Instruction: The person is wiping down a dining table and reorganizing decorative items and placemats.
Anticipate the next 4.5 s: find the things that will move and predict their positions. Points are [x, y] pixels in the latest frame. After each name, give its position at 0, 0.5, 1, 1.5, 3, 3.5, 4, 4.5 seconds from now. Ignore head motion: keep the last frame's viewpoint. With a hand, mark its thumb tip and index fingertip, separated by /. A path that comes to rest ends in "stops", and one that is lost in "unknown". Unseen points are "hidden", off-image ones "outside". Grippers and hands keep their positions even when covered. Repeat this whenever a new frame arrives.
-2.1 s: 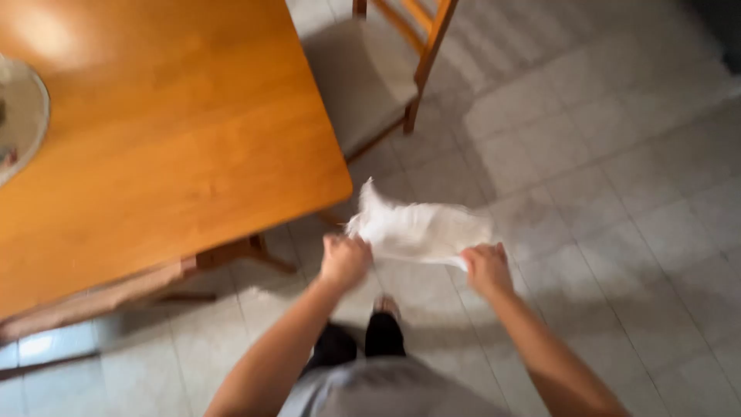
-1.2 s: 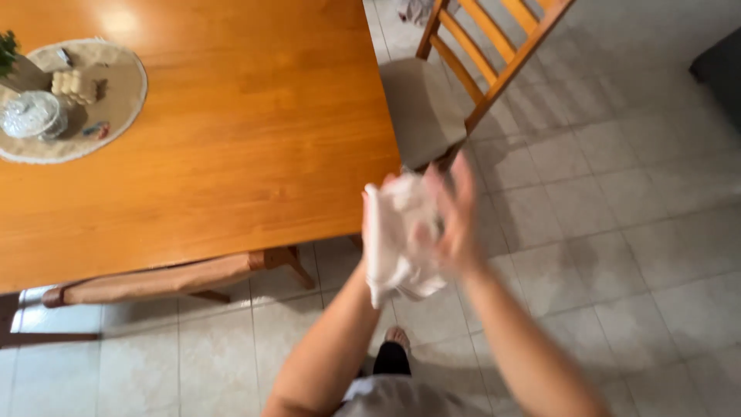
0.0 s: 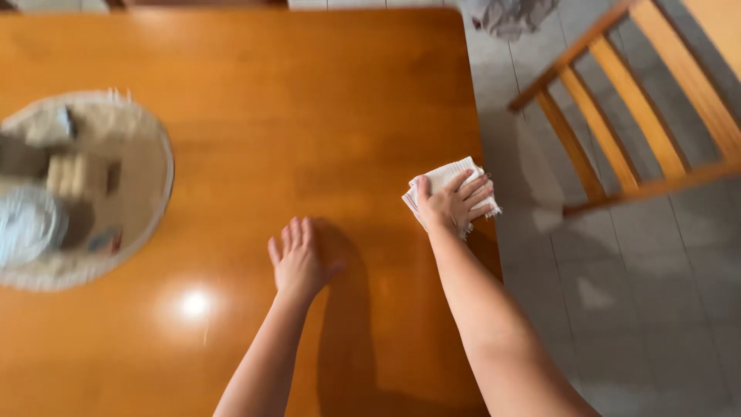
white frayed cloth: [452, 195] [418, 43] [358, 176] [402, 324] [283, 51] [282, 226] [343, 349] [351, 340]
left hand: [340, 266]/[303, 218] [338, 252]/[290, 201] [321, 248]/[284, 196] [271, 292]/[238, 257] [265, 273]/[212, 231] [264, 285]/[231, 249] [201, 360]/[180, 332] outside
right hand: [422, 175]/[475, 169] [394, 30]/[411, 10] [338, 194]/[326, 168] [372, 355]/[380, 306] [255, 53]/[254, 30] [273, 251]/[251, 228] [319, 372]/[316, 327] outside/[340, 383]

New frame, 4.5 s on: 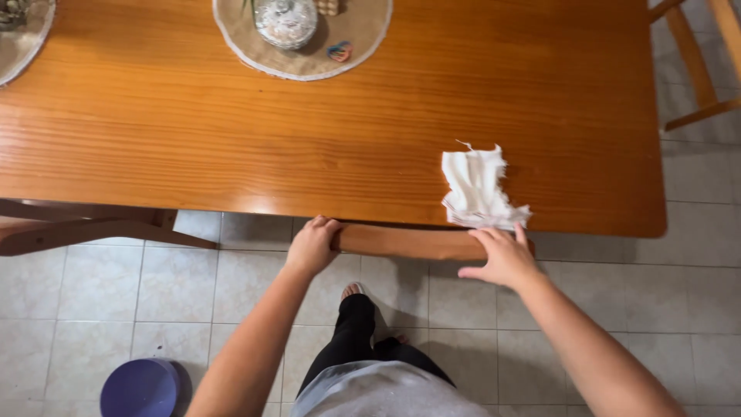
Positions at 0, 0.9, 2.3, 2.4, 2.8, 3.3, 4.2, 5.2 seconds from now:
white frayed cloth: [478, 190] [478, 190] [454, 156] [453, 132] [443, 26] outside [390, 224] [199, 308]
wooden chair with brown padded seat: [417, 243] [525, 378] [476, 332] stops
left hand: [337, 245]/[341, 224] outside [361, 143]/[356, 135] [373, 131]/[368, 116] [383, 158]/[365, 122] [378, 160]/[359, 123] [308, 224]/[298, 192] [185, 320]/[183, 310]
right hand: [461, 262]/[471, 225] outside [429, 136]/[467, 131] [428, 111]/[466, 105] [422, 10]/outside outside [375, 246]/[356, 223] [250, 281]/[241, 278]

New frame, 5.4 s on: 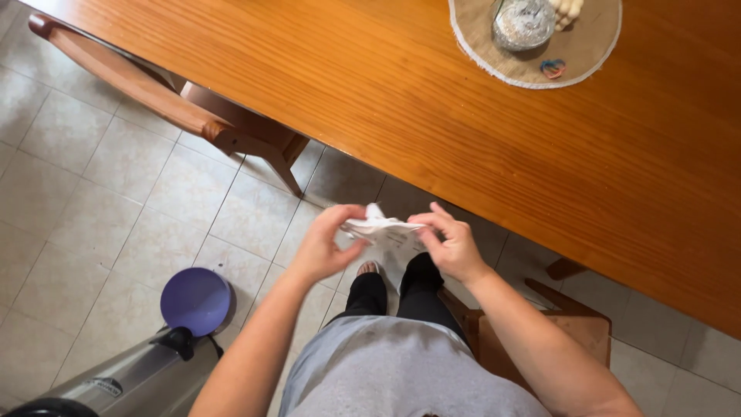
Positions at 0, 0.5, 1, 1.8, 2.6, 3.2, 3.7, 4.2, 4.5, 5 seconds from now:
white frayed cloth: [386, 231] [416, 236] [422, 228] [370, 248] [448, 219] [596, 246] [556, 147] stops
round cut-glass dish: [523, 25] [523, 25] [523, 25] [523, 25] [523, 25] [523, 25] [523, 25] [526, 52] [520, 53] [518, 66]
cut-glass lid with knob: [523, 20] [523, 20] [523, 20] [523, 20] [523, 20] [523, 20] [523, 20] [528, 48] [523, 50] [520, 63]
cream bubble candle: [566, 12] [566, 12] [566, 12] [566, 12] [566, 12] [566, 12] [566, 12] [566, 12] [566, 12] [575, 36]
blue and pink hair clips: [552, 68] [552, 68] [552, 68] [552, 68] [552, 68] [552, 68] [552, 68] [568, 70] [600, 20] [606, 20]
left hand: [365, 239]/[363, 216] [381, 232]/[379, 222] [367, 221]/[362, 218] [297, 223]/[298, 217] [472, 191]/[466, 172] [520, 229]/[520, 215] [486, 141]/[478, 123] [517, 96]/[523, 26] [511, 94]/[515, 28] [506, 103]/[518, 37]
right hand: [420, 224]/[414, 222] [454, 226]/[444, 223] [479, 217]/[471, 220] [457, 219]/[453, 217] [453, 229]/[485, 188] [548, 229]/[589, 218] [543, 144]/[578, 122] [553, 96]/[556, 93] [567, 63]/[579, 45] [546, 66]/[578, 43]

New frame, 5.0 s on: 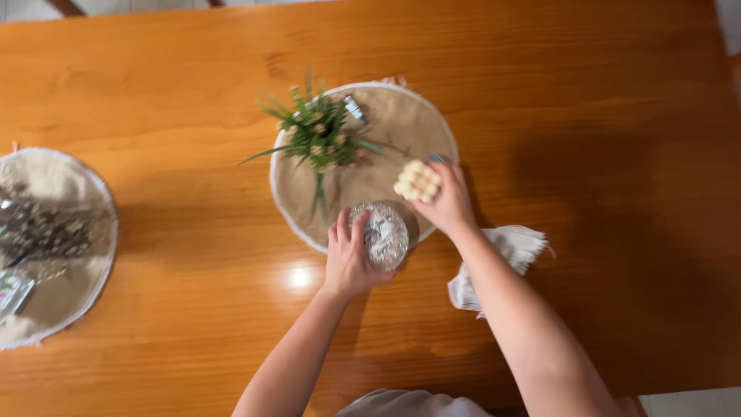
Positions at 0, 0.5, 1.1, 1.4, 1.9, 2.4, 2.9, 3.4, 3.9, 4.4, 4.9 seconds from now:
round cut-glass dish: [380, 236] [582, 270] [618, 268] [637, 266] stops
cut-glass lid with knob: [380, 234] [585, 268] [623, 266] [641, 264] stops
cream bubble candle: [418, 182] [661, 274] [676, 285] [700, 283] stops
blue and pink hair clips: [438, 160] [731, 282] outside outside [449, 227] [333, 211] [335, 201] [312, 184] hidden hidden hidden
small glue tube: [355, 110] [355, 110] [355, 110] [355, 110] [355, 110] [355, 110] [355, 110] [329, 99] [380, 133] [603, 297] outside
small potted flowering plant: [320, 134] [320, 134] [320, 134] [320, 134] [320, 134] [320, 134] [320, 134] [320, 134] [305, 127] [550, 273] [732, 347]
left hand: [391, 274]/[364, 212] [581, 312]/[589, 240] [627, 311]/[642, 243] [631, 311]/[639, 246] [436, 221]/[439, 208] [334, 210]/[337, 201] [340, 205]/[346, 197] [338, 185]/[323, 186] [340, 150]/[319, 142] [519, 295]/[523, 273] [653, 349]/[669, 326]
right hand: [413, 197]/[429, 167] [637, 279]/[687, 274] [669, 294]/[739, 297] [689, 321]/[695, 315] [454, 241]/[452, 232] [400, 153]/[391, 150] [380, 138]/[383, 135] [357, 117]/[356, 120] [401, 158]/[406, 157] [582, 314]/[594, 318] [722, 362]/[739, 358]

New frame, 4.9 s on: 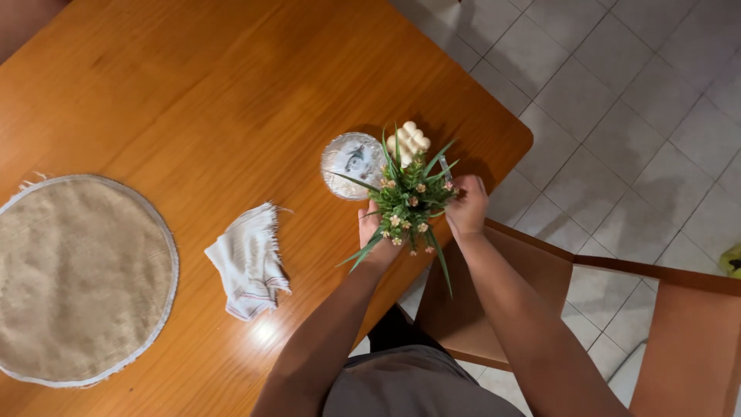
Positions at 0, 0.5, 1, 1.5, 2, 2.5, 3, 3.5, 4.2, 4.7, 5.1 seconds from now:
cut-glass lid with knob: [353, 163] [353, 163] [353, 163] [353, 163] [353, 163] [349, 159] [361, 128] [349, 161] [343, 170] [342, 182] [342, 182]
blue and pink hair clips: hidden hidden [399, 223] [376, 232] [309, 263] [297, 206] [358, 171] hidden hidden hidden hidden
small potted flowering plant: [410, 202] [426, 181] stops
round burlap placemat with white trim: [72, 280] [72, 280] [72, 280] [72, 280] [72, 280] [72, 280] [72, 280] [72, 280] [72, 280] [72, 280] [82, 268]
left hand: [408, 222]/[402, 199] [426, 210]/[389, 181] [402, 235]/[383, 209] [373, 244]/[375, 234] [308, 268]/[310, 260] [299, 216]/[296, 211] [353, 179]/[351, 174] [334, 194]/[317, 175] [332, 203]/[312, 174] [208, 237]/[192, 229] [147, 320]/[137, 323]
right hand: [453, 192]/[457, 183] [454, 204]/[459, 198] [423, 227]/[427, 216] [386, 246]/[388, 240] [320, 259]/[319, 246] [358, 162]/[357, 153] [371, 128]/[374, 112] [354, 161]/[356, 154] [353, 170]/[355, 167] [256, 217]/[249, 197] [184, 305]/[160, 289]

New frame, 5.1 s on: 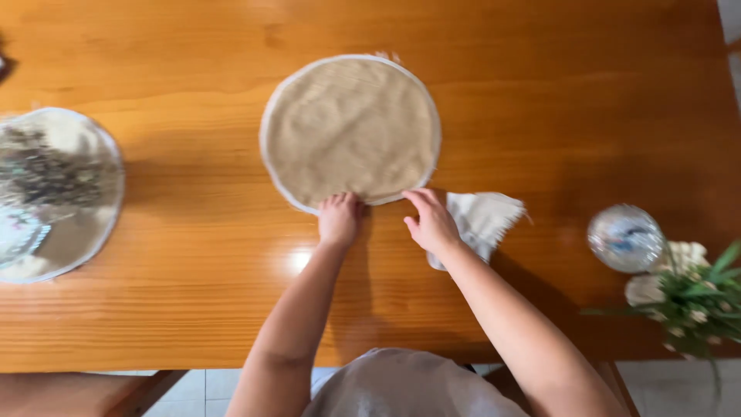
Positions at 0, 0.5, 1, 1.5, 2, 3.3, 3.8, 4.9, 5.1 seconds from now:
white frayed cloth: [477, 226] [477, 226] [477, 226] [477, 226] [477, 226] [421, 68] [371, 54] [400, 309] [392, 268]
round burlap placemat with white trim: [351, 134] [230, 287] outside outside outside [187, 276] [187, 285] [174, 416] [183, 404]
left hand: [362, 204]/[355, 200] [163, 374]/[143, 371] outside outside outside [156, 226]/[154, 228] [174, 237]/[174, 233] outside [160, 380]/[163, 382]
right hand: [405, 220]/[404, 195] [240, 272]/[206, 240] outside outside outside [393, 54]/[426, 31] [353, 72]/[342, 48] [370, 302]/[401, 282] [375, 249]/[408, 246]

